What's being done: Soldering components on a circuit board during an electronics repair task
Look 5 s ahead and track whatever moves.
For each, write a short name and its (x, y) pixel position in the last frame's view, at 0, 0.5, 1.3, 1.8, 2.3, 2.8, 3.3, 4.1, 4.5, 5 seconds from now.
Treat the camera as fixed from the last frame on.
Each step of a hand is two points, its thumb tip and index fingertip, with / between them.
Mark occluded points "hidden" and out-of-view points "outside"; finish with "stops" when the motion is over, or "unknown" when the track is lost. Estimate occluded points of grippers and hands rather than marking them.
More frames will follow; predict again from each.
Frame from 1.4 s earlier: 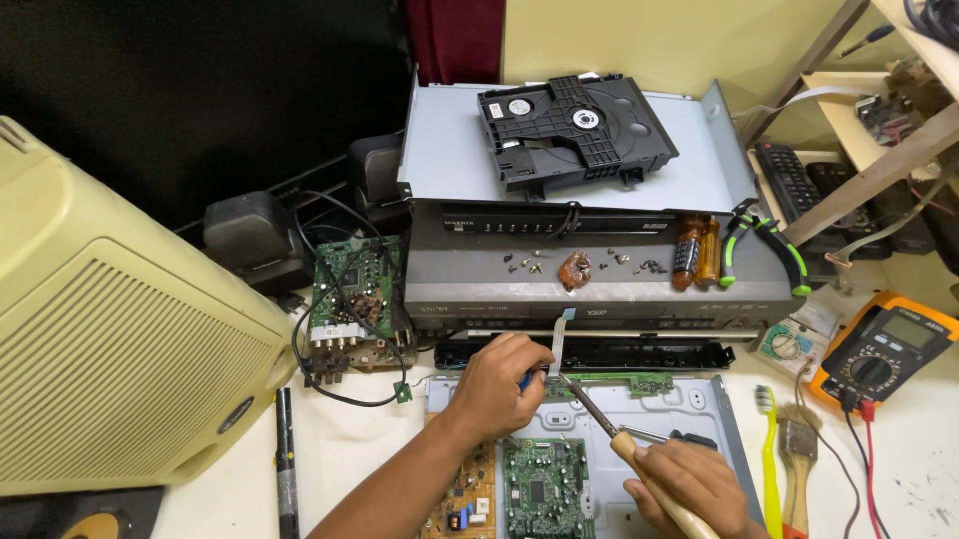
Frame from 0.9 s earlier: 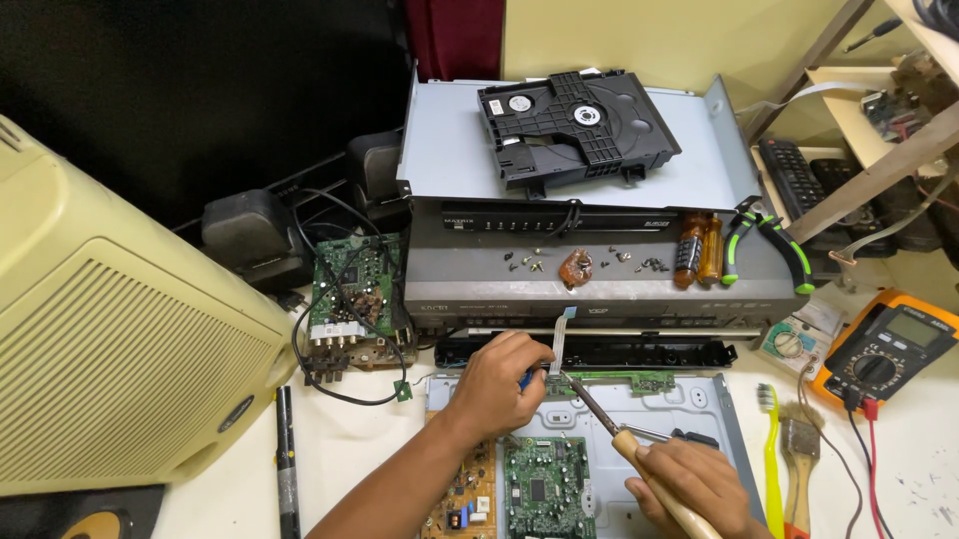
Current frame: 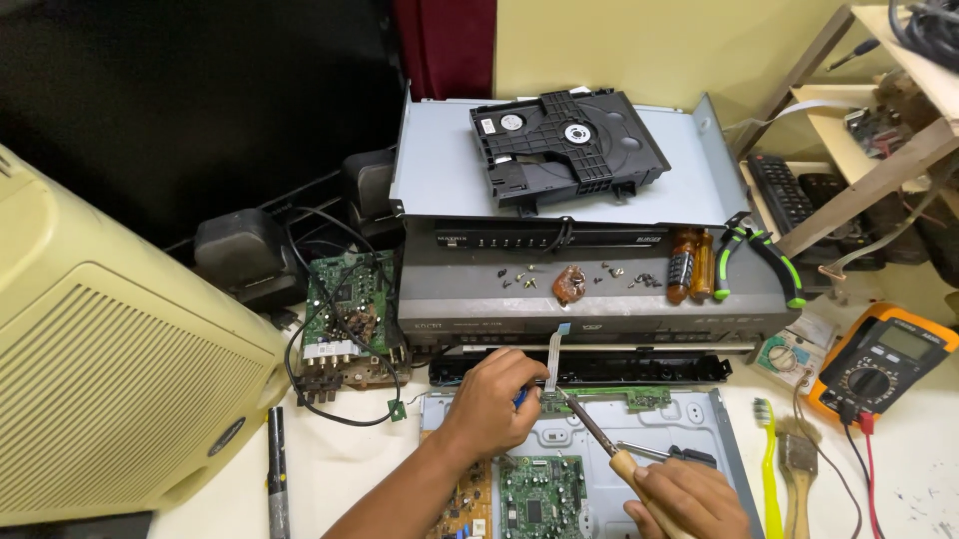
wooden-handled soldering iron: (637, 479) (635, 474) (636, 475) (635, 475) (634, 477) (637, 481) (639, 484) (650, 498) (647, 503) (641, 501)
left hand: (534, 389)/(543, 378) (535, 388)/(546, 377) (534, 387)/(546, 379) (535, 390)/(546, 379) (534, 391)/(545, 378) (538, 393)/(548, 383) (537, 393)/(548, 379) (550, 392)/(557, 381) (551, 397)/(562, 387) (552, 398)/(560, 388)
right hand: (628, 501)/(642, 473) (625, 486)/(639, 462) (623, 496)/(639, 465) (621, 496)/(637, 465) (622, 494)/(632, 473) (624, 497)/(636, 472) (627, 499)/(636, 474) (638, 501)/(641, 487) (635, 507)/(638, 493) (630, 507)/(632, 490)

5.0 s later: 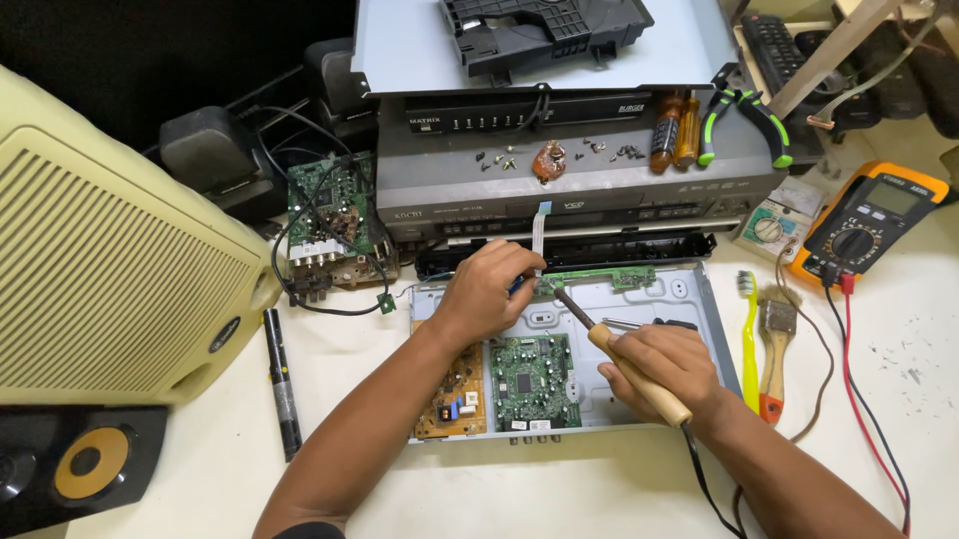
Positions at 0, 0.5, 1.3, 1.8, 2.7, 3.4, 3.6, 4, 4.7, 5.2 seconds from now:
wooden-handled soldering iron: (617, 353) (753, 301) (748, 313) (746, 312) (741, 311) stops
left hand: (535, 280)/(543, 269) (537, 280)/(544, 262) (614, 270)/(620, 257) stops
right hand: (606, 359)/(609, 345) (757, 305)/(745, 284) (754, 311)/(740, 299) stops

